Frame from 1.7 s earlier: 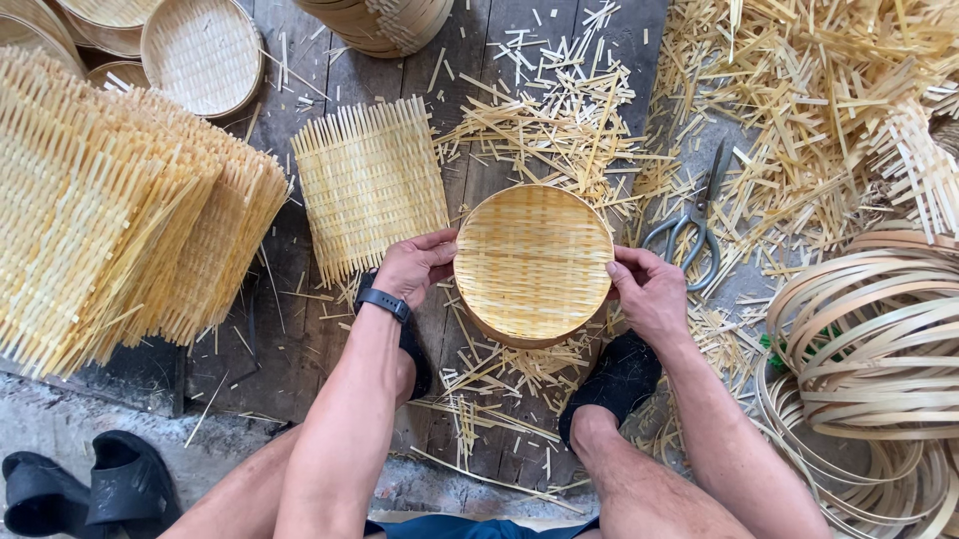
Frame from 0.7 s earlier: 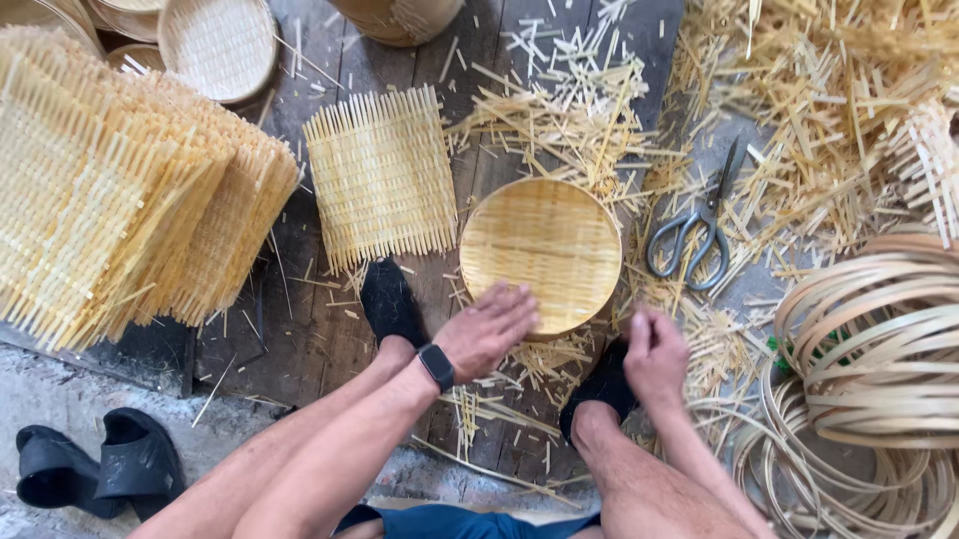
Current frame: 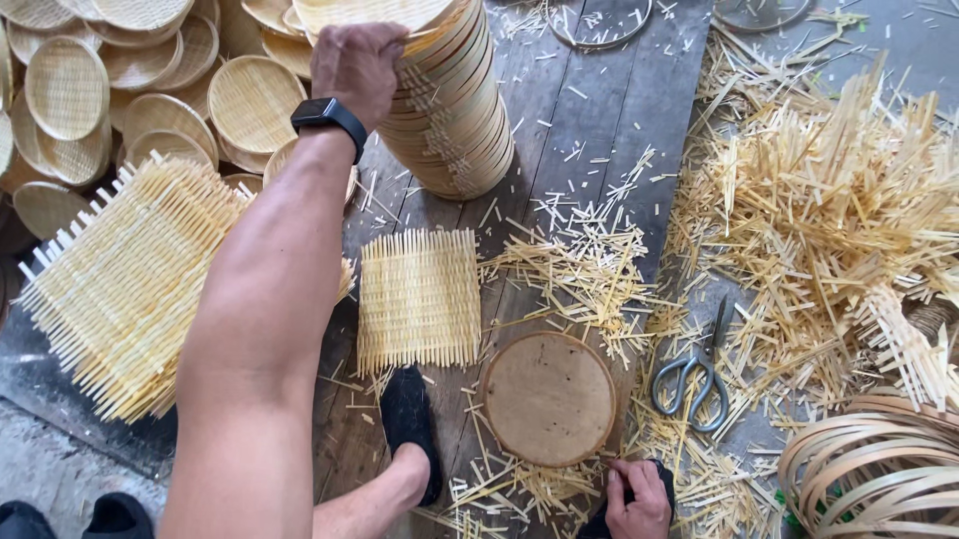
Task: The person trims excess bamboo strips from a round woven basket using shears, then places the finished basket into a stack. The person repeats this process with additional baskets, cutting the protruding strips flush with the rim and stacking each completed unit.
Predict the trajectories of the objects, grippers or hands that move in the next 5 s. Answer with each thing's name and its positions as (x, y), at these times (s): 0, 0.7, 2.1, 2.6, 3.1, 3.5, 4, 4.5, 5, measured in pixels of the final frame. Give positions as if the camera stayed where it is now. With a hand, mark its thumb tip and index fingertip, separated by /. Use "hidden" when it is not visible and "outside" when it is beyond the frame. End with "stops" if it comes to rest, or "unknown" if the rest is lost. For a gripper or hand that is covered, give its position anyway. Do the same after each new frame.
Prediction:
round woven bamboo basket: (375, 12) (369, 53) hidden hidden hidden hidden hidden hidden hidden
woven bamboo mat / round basket: (420, 299) (420, 299) (560, 386) (563, 385) (580, 362) (579, 351) (584, 361) stops
thin bamboo hoop: hidden hidden hidden hidden hidden hidden hidden outside (663, 417)
left hand: (396, 37)/(410, 31) (458, 273)/(469, 216) (506, 397)/(483, 366) (500, 371)/(489, 354) (513, 349)/(500, 334) (514, 336)/(492, 313) (497, 318)/(473, 298) (695, 383)/(698, 328) (572, 310)/(569, 338)
right hand: (614, 475)/(614, 463) (615, 474)/(616, 463) (620, 410)/(628, 398) (618, 410)/(624, 393) (633, 388)/(642, 379) (689, 390)/(722, 381) outside outside (796, 376)/(768, 424)

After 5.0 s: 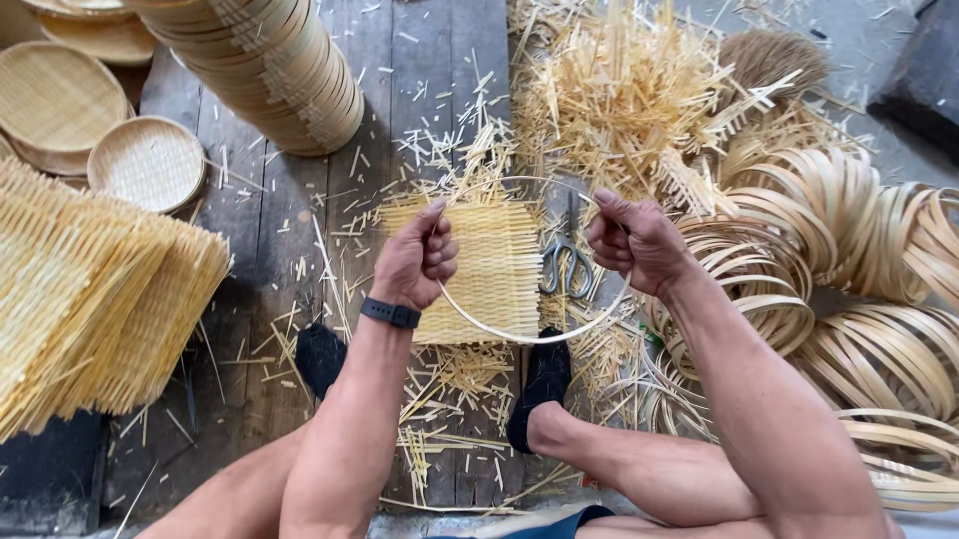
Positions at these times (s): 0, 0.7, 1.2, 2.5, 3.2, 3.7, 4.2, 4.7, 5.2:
woven bamboo mat / round basket: (472, 273) (472, 273) (472, 273) (471, 255) (477, 264) (475, 273) (462, 258) (449, 282) (456, 263)
thin bamboo hoop: (527, 260) (461, 277) (465, 277) (474, 269) (478, 269) (476, 277) (462, 260) hidden hidden
left hand: (435, 199)/(440, 226) (401, 279)/(396, 264) (405, 284)/(400, 273) (467, 213)/(463, 199) (469, 211)/(459, 233) (460, 211)/(460, 226) (471, 238)/(457, 227) (424, 327)/(423, 297) (480, 296)/(467, 243)
right hand: (603, 190)/(596, 234) (516, 264)/(518, 248) (519, 263)/(522, 253) (459, 332)/(443, 266) (484, 210)/(485, 209) (497, 214)/(497, 239) (558, 201)/(554, 200) (562, 286)/(582, 275) (567, 299)/(586, 280)

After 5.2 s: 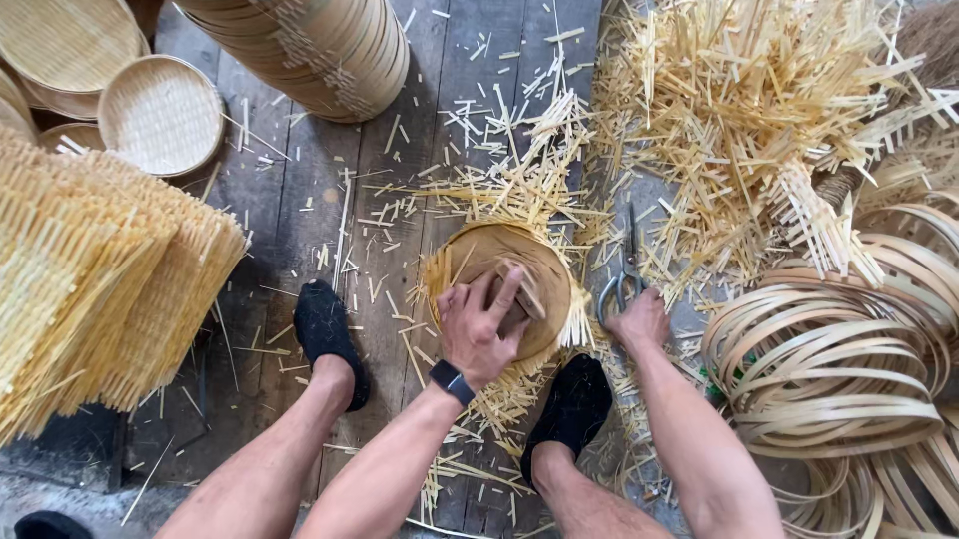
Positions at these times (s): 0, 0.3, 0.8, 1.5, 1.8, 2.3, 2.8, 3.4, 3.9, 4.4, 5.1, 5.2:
woven bamboo mat / round basket: (499, 290) (502, 300) (510, 303) (513, 307) (517, 311) (515, 311) (514, 312) (519, 318) stops
round wooden mold with handle: (502, 290) (507, 302) (512, 305) (514, 309) (520, 313) (518, 313) (517, 315) (521, 318) stops
metal shears: (626, 277) (629, 312) (597, 314) (609, 305) (599, 298) (607, 296) (612, 296) (595, 286) (592, 287) (601, 294) (592, 288) (593, 288)
bunch of bamboo strip offcuts: hidden hidden hidden hidden hidden hidden (546, 268) (579, 283) (573, 262) (601, 277) (581, 279) (592, 269)
left hand: (521, 326)/(515, 272) (512, 331)/(535, 281) (553, 318)/(526, 268) (552, 332)/(539, 278) (546, 345)/(554, 293) (541, 347)/(521, 274) (525, 352)/(529, 277) (549, 342)/(529, 277) (527, 361)/(548, 299) (523, 361)/(541, 289) (528, 365)/(556, 316) (524, 363)/(557, 320)
right hand: (620, 323)/(646, 303) (616, 359)/(623, 343) (591, 333)/(631, 316) (622, 307)/(637, 310) (626, 306)/(639, 303) (638, 305)/(643, 303) (629, 302)/(643, 296) (611, 307)/(633, 289) (618, 300)/(636, 289) (624, 297)/(634, 293) (612, 305)/(634, 288) (616, 303)/(631, 289)

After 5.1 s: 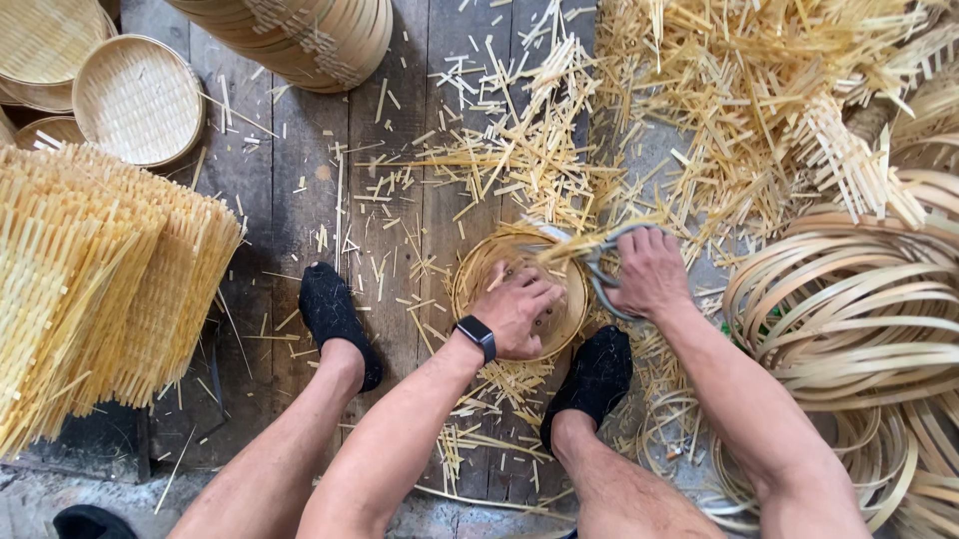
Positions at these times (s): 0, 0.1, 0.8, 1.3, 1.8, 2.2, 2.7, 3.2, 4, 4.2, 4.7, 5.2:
woven bamboo mat / round basket: (520, 295) (518, 290) (513, 294) (516, 299) (523, 297) (527, 308) (524, 305) (513, 314) (516, 287) (520, 289) (505, 269) (494, 272)
round wooden mold with handle: (521, 296) (519, 293) (514, 297) (517, 301) (525, 299) (527, 312) (524, 308) (515, 315) (516, 286) (521, 287) (529, 274) (565, 286)
metal shears: (593, 252) (595, 252) (598, 254) (585, 259) (665, 226) (658, 242) stops
bunch of bamboo strip offcuts: (581, 243) (593, 231) (600, 240) (612, 226) (676, 204) (696, 201) (696, 201) (696, 201) hidden hidden hidden hidden
left hand: (530, 335)/(557, 283) (526, 334)/(558, 287) (540, 333)/(534, 262) (526, 352)/(550, 283) (549, 331)/(532, 265) (545, 247)/(534, 243) (546, 245)/(534, 240) (459, 293)/(449, 290) (488, 331)/(486, 325) (491, 330)/(488, 323) (474, 290)/(468, 253) (429, 240)/(444, 272)
right hand: (614, 268)/(637, 248) (619, 265)/(633, 250) (628, 264)/(644, 253) (612, 270)/(633, 246) (638, 259)/(687, 248) (579, 293)/(583, 286) (577, 288)/(585, 285) (576, 309)/(577, 304) (567, 308)/(565, 308) (564, 310)/(562, 314) (510, 319)/(564, 239) (593, 316)/(590, 262)

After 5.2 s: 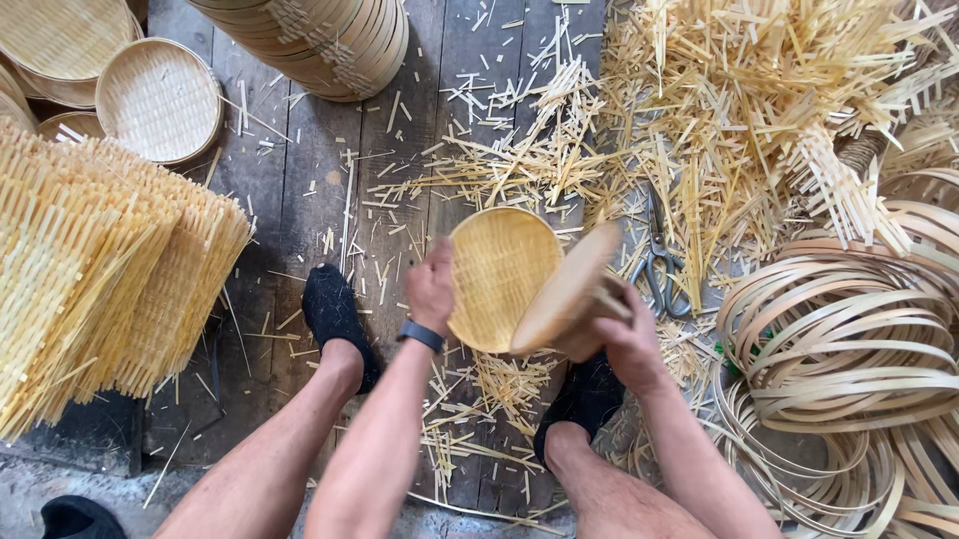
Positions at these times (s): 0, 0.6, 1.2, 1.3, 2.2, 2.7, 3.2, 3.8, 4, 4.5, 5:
woven bamboo mat / round basket: (503, 279) (474, 273) outside outside outside outside outside hidden hidden hidden hidden
round wooden mold with handle: (572, 293) (615, 284) (607, 288) (605, 287) (541, 240) outside outside outside outside outside (505, 291)
tall stack of round baskets: (312, 43) (312, 43) (312, 43) (312, 43) (312, 43) outside outside outside outside outside outside
left hand: (443, 245)/(456, 277) (546, 285)/(506, 248) (379, 122)/(408, 98) outside outside (402, 107)/(310, 94) (361, 26)/(266, 55) outside outside/(210, 0) (444, 110)/(461, 120) (474, 245)/(472, 237)
right hand: (598, 322)/(598, 272) (664, 321)/(663, 279) (656, 314)/(659, 279) (653, 316)/(657, 283) (574, 288)/(613, 245) (535, 162)/(535, 76) (479, 116)/(503, 26) (488, 133)/(502, 38) (490, 129)/(503, 38) (492, 88)/(520, 32) (589, 258)/(588, 247)

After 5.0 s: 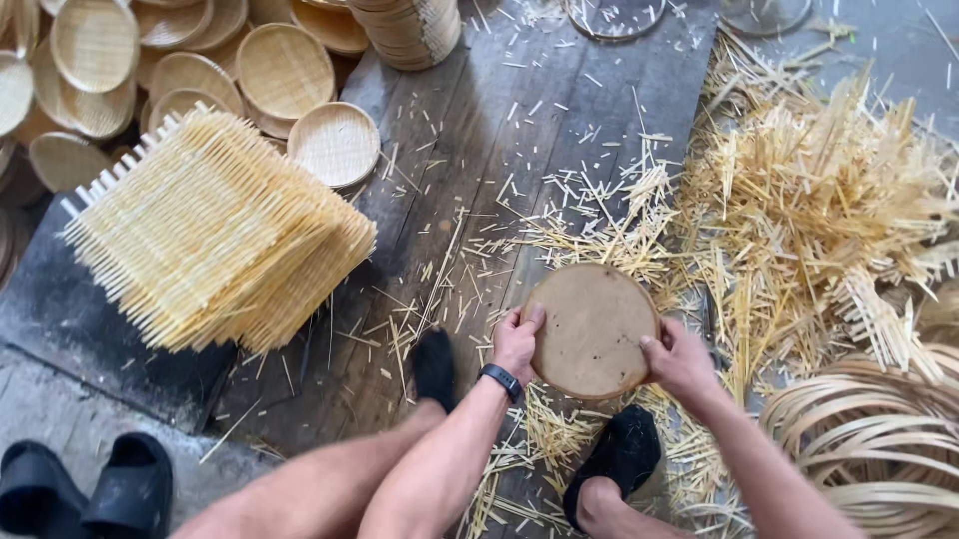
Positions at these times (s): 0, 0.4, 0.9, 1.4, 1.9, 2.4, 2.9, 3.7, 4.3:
round wooden mold with handle: (590, 331) (562, 347) (576, 335) stops
square woven bamboo mat: (195, 225) (195, 225) (194, 204) (149, 187) (280, 197) (293, 178) (314, 141) (491, 145) (406, 274)
square woven bamboo mat: hidden hidden hidden hidden (266, 211) (283, 185) (304, 158) (625, 175) (578, 273)
left hand: (540, 307)/(538, 301) (437, 243)/(423, 230) (241, 273)/(206, 243) (230, 197)/(231, 200) (361, 258)/(319, 203) (405, 269)/(416, 238) (445, 357)/(453, 323) (460, 363)/(465, 314) (464, 373)/(469, 311)
right hand: (645, 337)/(644, 329) (622, 368)/(612, 366) (638, 376)/(628, 375) (646, 369)/(632, 368) (664, 390)/(648, 387) (684, 365)/(661, 358) (703, 377)/(682, 372) (702, 374)/(679, 364) (643, 316)/(649, 323)

